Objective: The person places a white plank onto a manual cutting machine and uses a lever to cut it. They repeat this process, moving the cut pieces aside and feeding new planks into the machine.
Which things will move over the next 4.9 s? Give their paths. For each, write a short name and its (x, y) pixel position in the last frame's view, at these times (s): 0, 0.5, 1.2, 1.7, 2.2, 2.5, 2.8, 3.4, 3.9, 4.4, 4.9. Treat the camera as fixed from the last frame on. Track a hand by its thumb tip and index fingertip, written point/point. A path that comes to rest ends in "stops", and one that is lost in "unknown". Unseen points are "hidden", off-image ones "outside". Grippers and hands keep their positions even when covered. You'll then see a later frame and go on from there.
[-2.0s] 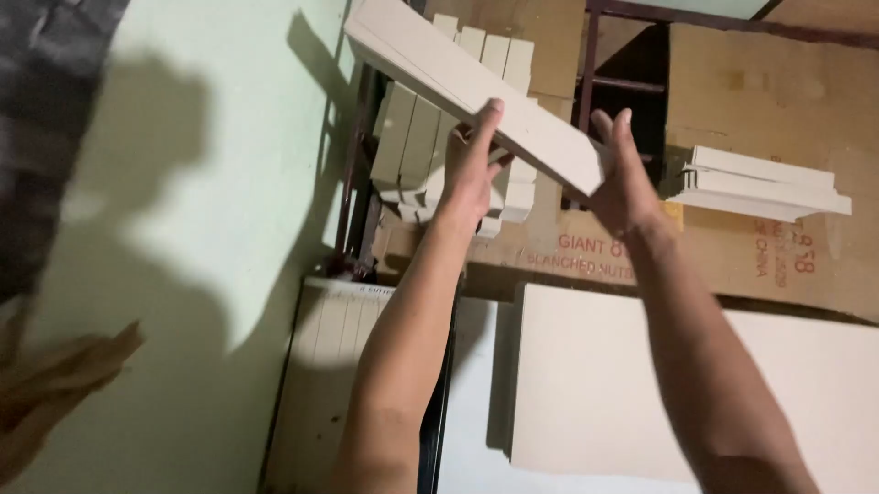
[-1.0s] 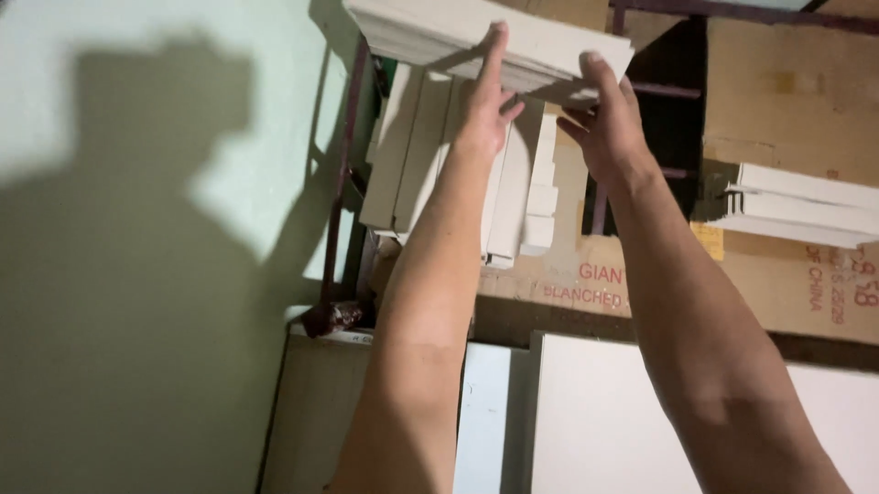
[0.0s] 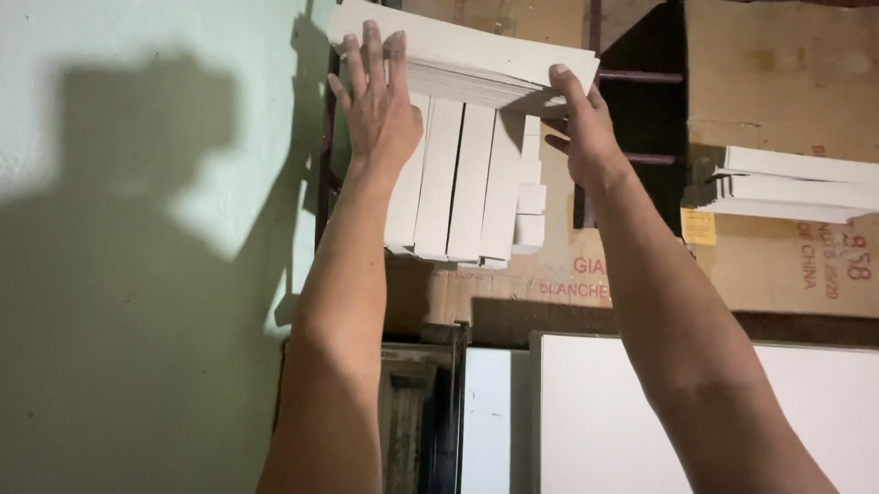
large cream cardboard sheet: (639, 423) (639, 423) (639, 423) (639, 423) (639, 423) (639, 423) (639, 423) (639, 423) (639, 423) (639, 423) outside
left hand: (396, 101)/(397, 25) (402, 109)/(400, 26) (388, 83)/(362, 12) (382, 80)/outside (399, 382)/(400, 340) outside outside outside outside outside/(534, 471) outside
right hand: (559, 67)/(559, 74) (566, 42)/(569, 66) (574, 35)/(594, 3) (595, 58)/(622, 43) outside outside outside outside outside outside outside

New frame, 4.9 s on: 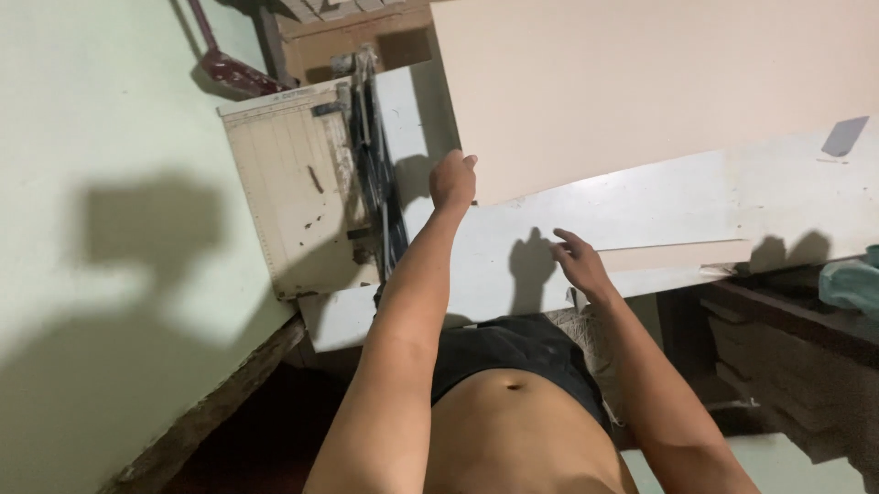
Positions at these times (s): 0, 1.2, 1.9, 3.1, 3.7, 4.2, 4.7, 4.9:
large cream cardboard sheet: (666, 80) (583, 169) (548, 175) (538, 173) (538, 173) (534, 177) (510, 171) (511, 174)
paper cutter lever with black handle: (382, 294) (382, 294) (382, 294) (401, 300) (413, 308) (413, 308) (397, 303) (413, 302)
cream cardboard strip: hidden hidden hidden (370, 161) (376, 200) (232, 168) stops
left hand: (470, 158)/(465, 168) (344, 301)/(341, 291) (376, 216)/(359, 171) (373, 217)/(370, 164) (415, 250)/(411, 259) (344, 227)/(349, 195) (383, 234)/(371, 168) (389, 236)/(374, 173)
right hand: (555, 245)/(557, 230) (457, 287)/(471, 285) (436, 239)/(447, 239) (398, 320)/(410, 281) (449, 255)/(467, 250) (472, 252)/(479, 251) (388, 285)/(416, 247) (405, 315)/(416, 283)

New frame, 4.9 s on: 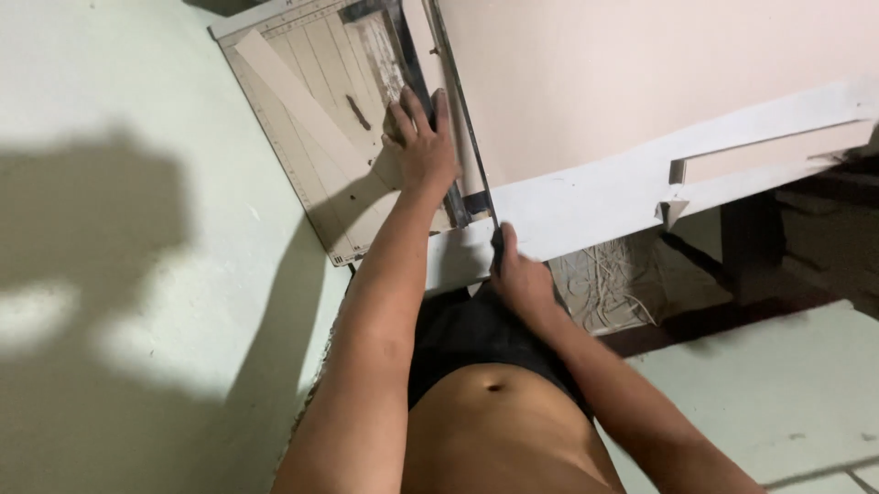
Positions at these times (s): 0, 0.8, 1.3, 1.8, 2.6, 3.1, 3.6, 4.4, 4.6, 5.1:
large cream cardboard sheet: (659, 66) (670, 54) (649, 81) (650, 75) (682, 63) (691, 58) (662, 73) (687, 44) (684, 48) (663, 63)
cream cardboard strip: (450, 103) (329, 118) (317, 120) (317, 120) (317, 120) (317, 120) (317, 120) hidden hidden hidden
cream cardboard strip: hidden hidden hidden hidden (447, 83) (336, 121) (312, 108) stops
cream cardboard strip: hidden hidden hidden hidden hidden hidden hidden (442, 106) (353, 111) (329, 102)
left hand: (460, 172)/(438, 91) (382, 190)/(396, 179) (464, 160)/(442, 99) (454, 172)/(434, 89) (451, 156)/(443, 99) (389, 190)/(395, 187) (458, 171)/(437, 92) (470, 182)/(464, 189) (405, 189)/(404, 189) (456, 169)/(432, 90)
right hand: (498, 264)/(505, 225) (595, 153)/(599, 158) (548, 189)/(547, 195) (513, 241)/(533, 183) (495, 281)/(524, 220) (591, 170)/(602, 166) (546, 171)/(545, 189) (573, 176)/(578, 182) (595, 153)/(604, 160) (543, 165)/(541, 180)

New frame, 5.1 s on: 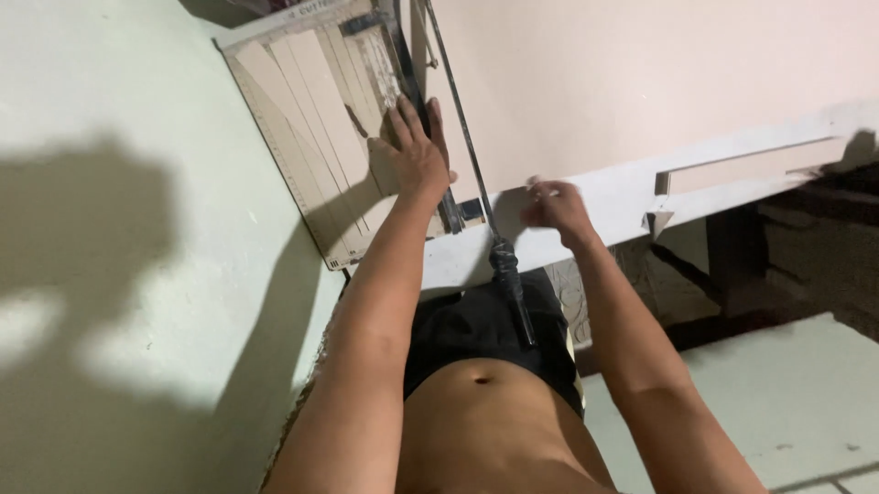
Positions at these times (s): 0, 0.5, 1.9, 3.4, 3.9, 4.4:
large cream cardboard sheet: (646, 80) (642, 77) (675, 89) (667, 61) (673, 94) (639, 77)
paper cutter lever with black handle: (503, 261) (490, 236) (505, 262) stops
cream cardboard strip: hidden (445, 102) (319, 119) (319, 119) hidden hidden
cream cardboard strip: hidden hidden hidden (374, 147) (322, 119) (322, 119)
left hand: (452, 178)/(429, 103) (451, 176)/(433, 101) (434, 174)/(424, 139) (416, 209)/(417, 214) (435, 150)/(422, 114) (459, 172)/(437, 101)
right hand: (535, 175)/(533, 190) (490, 259)/(497, 221) (570, 185)/(576, 189) (596, 172)/(601, 180) (584, 204)/(590, 206) (547, 177)/(542, 191)

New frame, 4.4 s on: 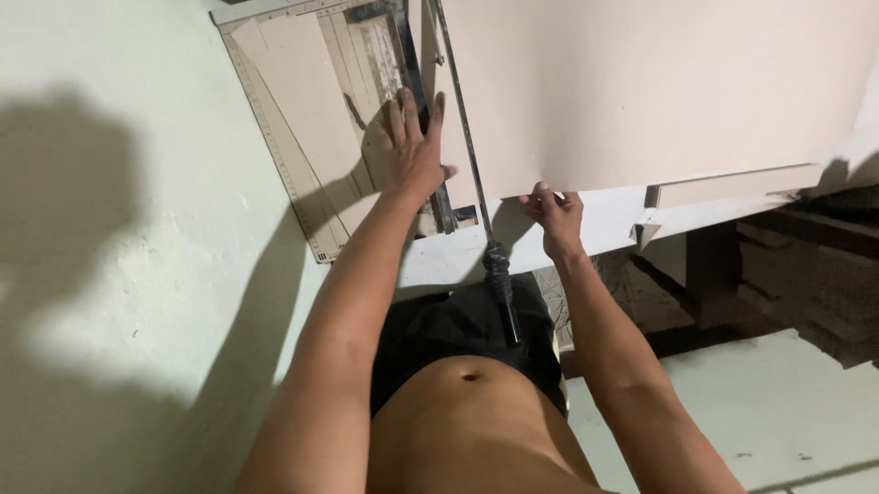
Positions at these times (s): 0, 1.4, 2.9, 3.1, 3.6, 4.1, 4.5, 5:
large cream cardboard sheet: (639, 89) (653, 58) (659, 67) (659, 67) (639, 82) (639, 86) (652, 83) (650, 80)
cream cardboard strip: hidden hidden (446, 87) (444, 125) (332, 107) (332, 107) (332, 107) hidden
cream cardboard strip: hidden hidden hidden hidden hidden hidden (449, 84) (349, 116)
left hand: (455, 170)/(438, 97) (369, 178)/(369, 167) (423, 103)/(433, 87) (470, 194)/(463, 203) (434, 166)/(425, 111) (450, 171)/(438, 97) (453, 170)/(448, 102) (396, 197)/(392, 204)
right hand: (542, 181)/(536, 195) (579, 166)/(574, 168) (538, 252)/(527, 217) (573, 175)/(589, 180) (550, 184)/(555, 182) (478, 290)/(521, 220) (488, 283)/(508, 240) (579, 179)/(586, 182)

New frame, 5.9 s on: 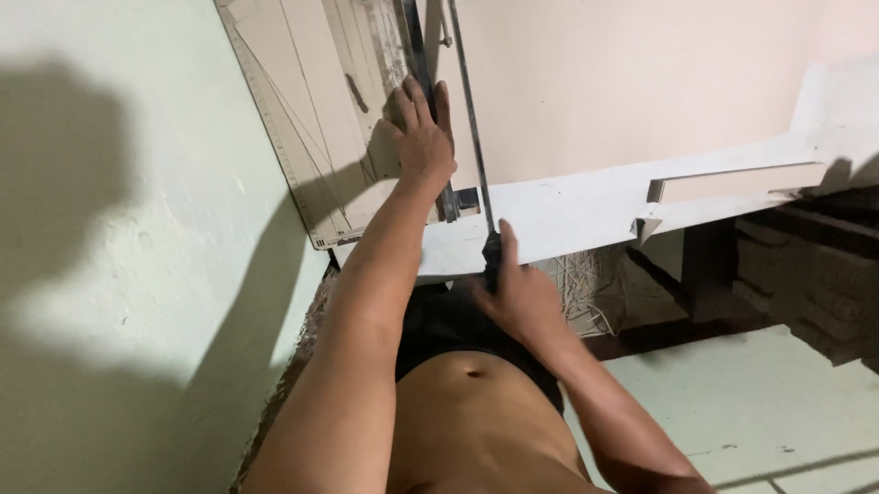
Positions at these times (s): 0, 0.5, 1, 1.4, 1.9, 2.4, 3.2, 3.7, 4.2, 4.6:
large cream cardboard sheet: (625, 75) (642, 68) (625, 97) (605, 75) (620, 89) (641, 84) (641, 84) (828, 114) (719, 69) (672, 50)
cream cardboard strip: hidden (454, 95) (332, 94) (326, 84) (329, 93) (329, 93) hidden hidden hidden hidden
cream cardboard strip: hidden hidden hidden hidden hidden (453, 94) (357, 104) (335, 105) stops
left hand: (448, 167)/(440, 83) (467, 159)/(470, 152) (364, 147)/(329, 114) (359, 116)/(307, 75) (453, 158)/(439, 72) (455, 158)/(442, 76) (399, 197)/(399, 197) (388, 172)/(347, 136) (410, 253)/(378, 223) (427, 276)/(399, 245)
right hand: (467, 282)/(506, 219) (528, 252)/(520, 238) (572, 196)/(575, 209) (545, 174)/(540, 181) (520, 213)/(526, 200) (491, 262)/(498, 221) (621, 179)/(624, 179) outside unknown

